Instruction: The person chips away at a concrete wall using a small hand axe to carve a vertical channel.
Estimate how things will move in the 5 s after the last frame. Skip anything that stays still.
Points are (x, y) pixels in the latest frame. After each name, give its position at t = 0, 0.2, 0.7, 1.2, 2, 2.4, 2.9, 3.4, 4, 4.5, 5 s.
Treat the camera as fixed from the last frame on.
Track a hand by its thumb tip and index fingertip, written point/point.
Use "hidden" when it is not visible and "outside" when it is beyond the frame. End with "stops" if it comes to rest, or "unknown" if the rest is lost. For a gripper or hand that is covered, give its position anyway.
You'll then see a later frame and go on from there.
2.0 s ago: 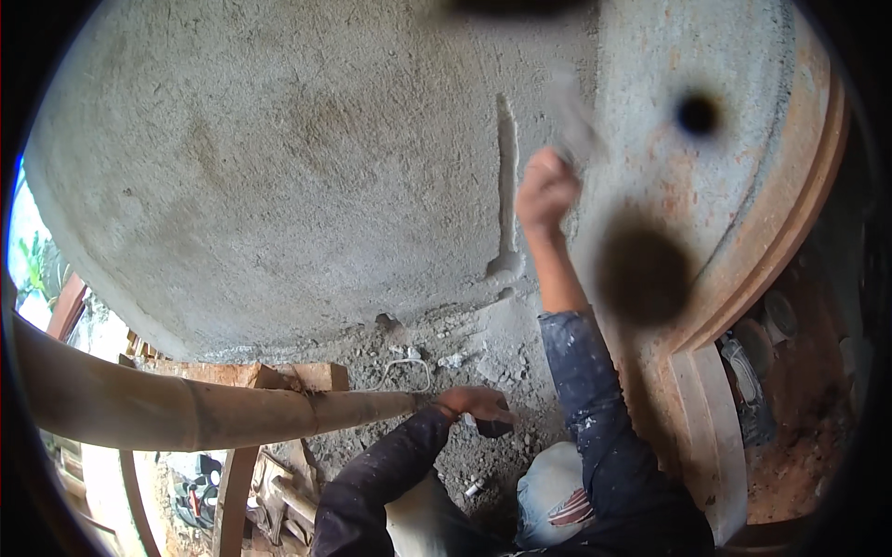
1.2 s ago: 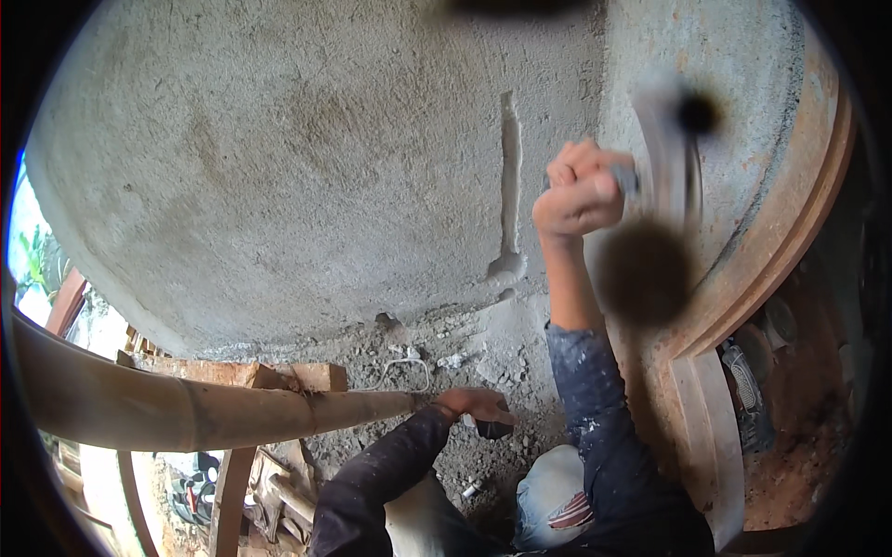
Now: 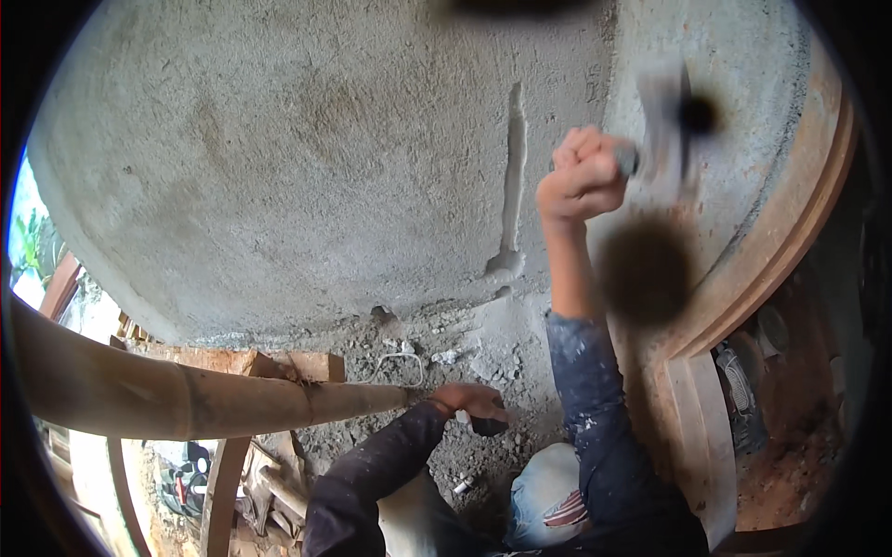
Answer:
small hand axe: (656, 146) (528, 112) (589, 80) (659, 121) (645, 113) (622, 107) (657, 177) (584, 144) (545, 122) (609, 98) (669, 149)
right hand: (554, 122)/(537, 151) (527, 130)/(521, 160) (569, 115)/(545, 145) (595, 134)/(555, 148) (598, 136)/(563, 151) (589, 142)/(554, 165) (599, 167)/(562, 178) (577, 166)/(550, 178) (541, 148)/(525, 181) (582, 134)/(552, 159) (598, 143)/(566, 162)

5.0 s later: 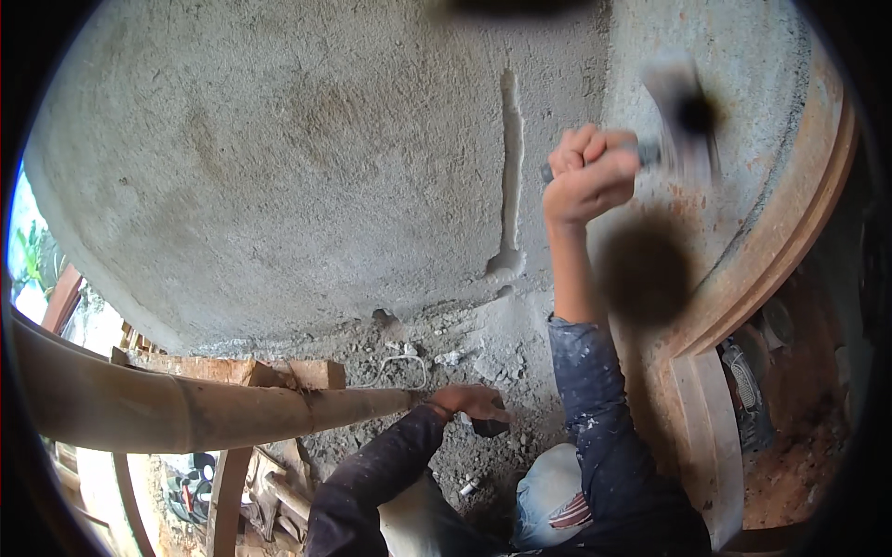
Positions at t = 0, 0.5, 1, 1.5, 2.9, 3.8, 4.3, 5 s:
small hand axe: (675, 142) (595, 139) (520, 121) (504, 126) (459, 145) (519, 188) (499, 113) (455, 156)
right hand: (601, 137)/(568, 158) (558, 142)/(538, 155) (525, 152)/(523, 163) (491, 152)/(498, 166) (482, 155)/(493, 165) (500, 154)/(509, 157) (486, 141)/(498, 160) (473, 158)/(488, 165)

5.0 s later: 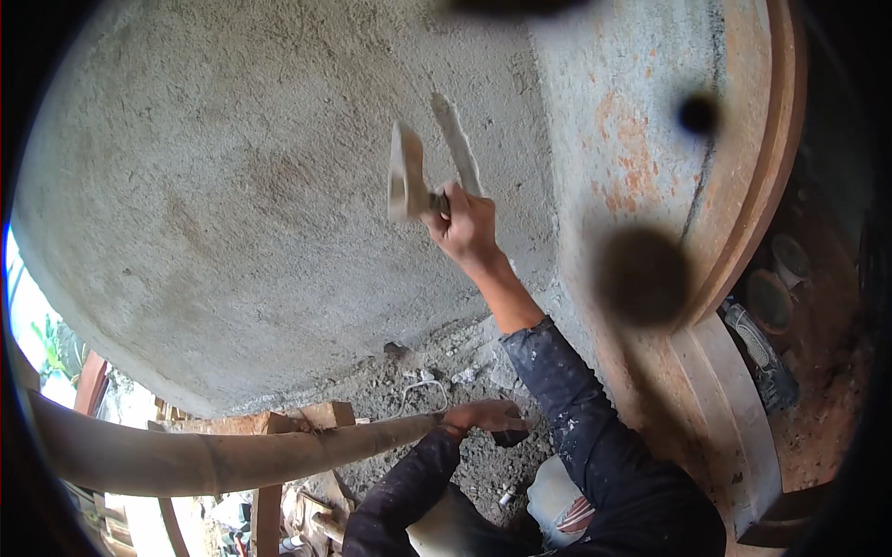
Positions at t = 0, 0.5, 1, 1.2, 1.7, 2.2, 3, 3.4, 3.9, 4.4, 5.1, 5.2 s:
small hand axe: (411, 188) (429, 188) (455, 154) (416, 174) (583, 145) (570, 162) (580, 121) (570, 138) (534, 158) (463, 161) (510, 104) (545, 143)
right hand: (426, 186)/(446, 188) (436, 183)/(453, 191) (445, 179)/(460, 188) (431, 193)/(447, 196) (517, 154)/(499, 167) (507, 155)/(494, 170) (529, 144)/(508, 171) (526, 166)/(503, 190) (496, 171)/(487, 184) (476, 180)/(474, 203) (491, 142)/(476, 160) (485, 142)/(475, 152)

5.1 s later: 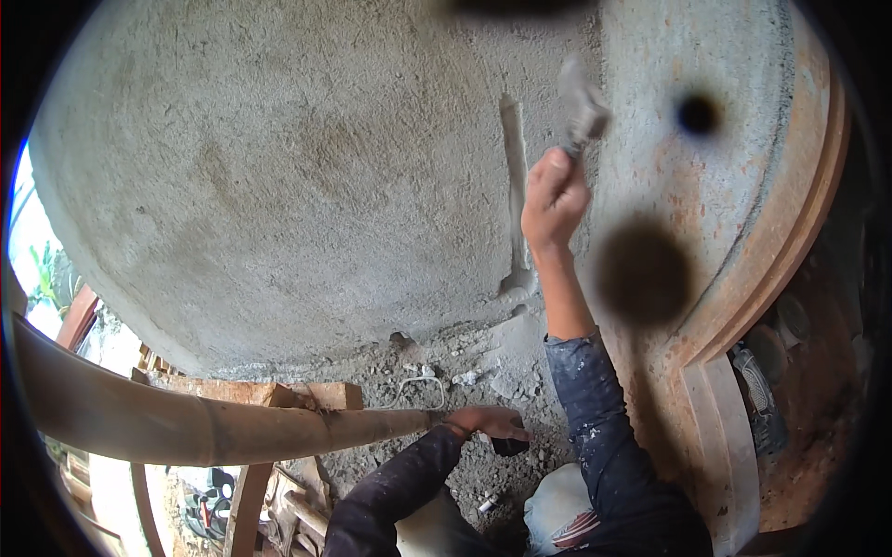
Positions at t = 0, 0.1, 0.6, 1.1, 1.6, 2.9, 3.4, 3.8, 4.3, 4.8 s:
small hand axe: (581, 120) (607, 165) (530, 125) (529, 125) (531, 127) (527, 118) (591, 91) (549, 111) (643, 83) (683, 148)
right hand: (558, 152)/(536, 166) (553, 151)/(537, 158) (538, 145)/(526, 164) (528, 140)/(529, 161) (526, 136)/(525, 154) (532, 131)/(523, 163) (580, 126)/(552, 154) (546, 133)/(531, 151) (608, 138)/(571, 152) (607, 181)/(567, 169)

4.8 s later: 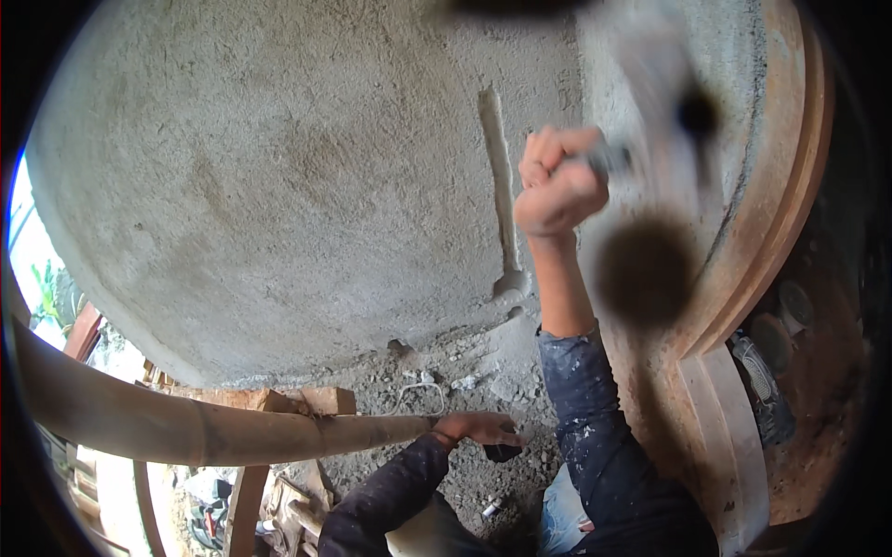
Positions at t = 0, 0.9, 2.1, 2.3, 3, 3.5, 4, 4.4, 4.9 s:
small hand axe: (652, 132) (643, 197) (639, 95) (489, 124) (621, 148) (573, 188) (555, 140) (624, 183) (534, 103)
right hand: (574, 173)/(538, 166) (558, 151)/(529, 162) (588, 144)/(544, 165) (518, 156)/(510, 180) (545, 156)/(524, 178) (511, 165)/(503, 173) (519, 153)/(504, 174) (535, 158)/(522, 167) (552, 148)/(524, 159)

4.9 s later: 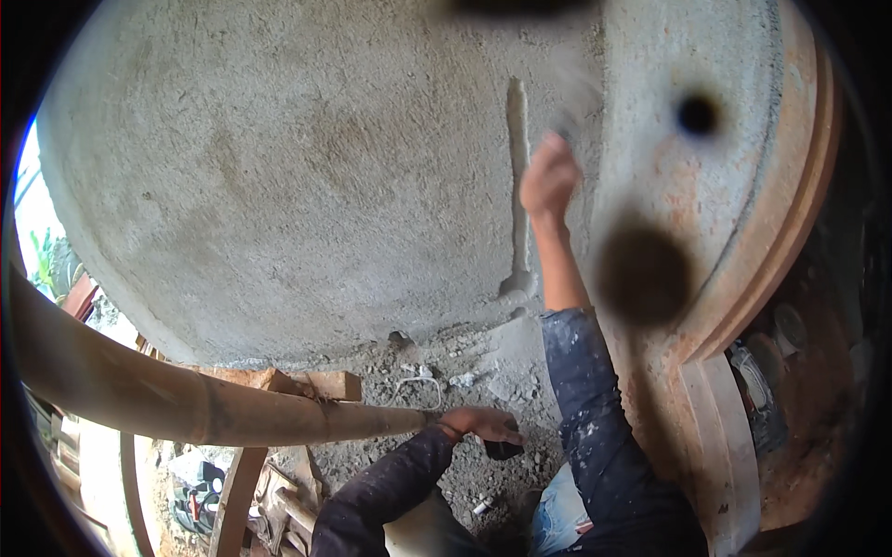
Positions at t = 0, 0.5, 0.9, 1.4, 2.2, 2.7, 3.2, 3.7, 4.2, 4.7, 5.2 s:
small hand axe: (571, 106) (530, 108) (528, 94) (524, 108) (544, 94) (529, 108) (531, 118) (549, 110) (544, 106) (550, 106) (528, 97)
right hand: (586, 151)/(556, 159) (533, 130)/(526, 160) (547, 140)/(542, 165) (531, 132)/(528, 170) (564, 137)/(549, 166) (545, 137)/(539, 173) (545, 137)/(537, 176) (547, 136)/(533, 173) (540, 139)/(527, 173) (539, 132)/(533, 171) (516, 128)/(509, 154)

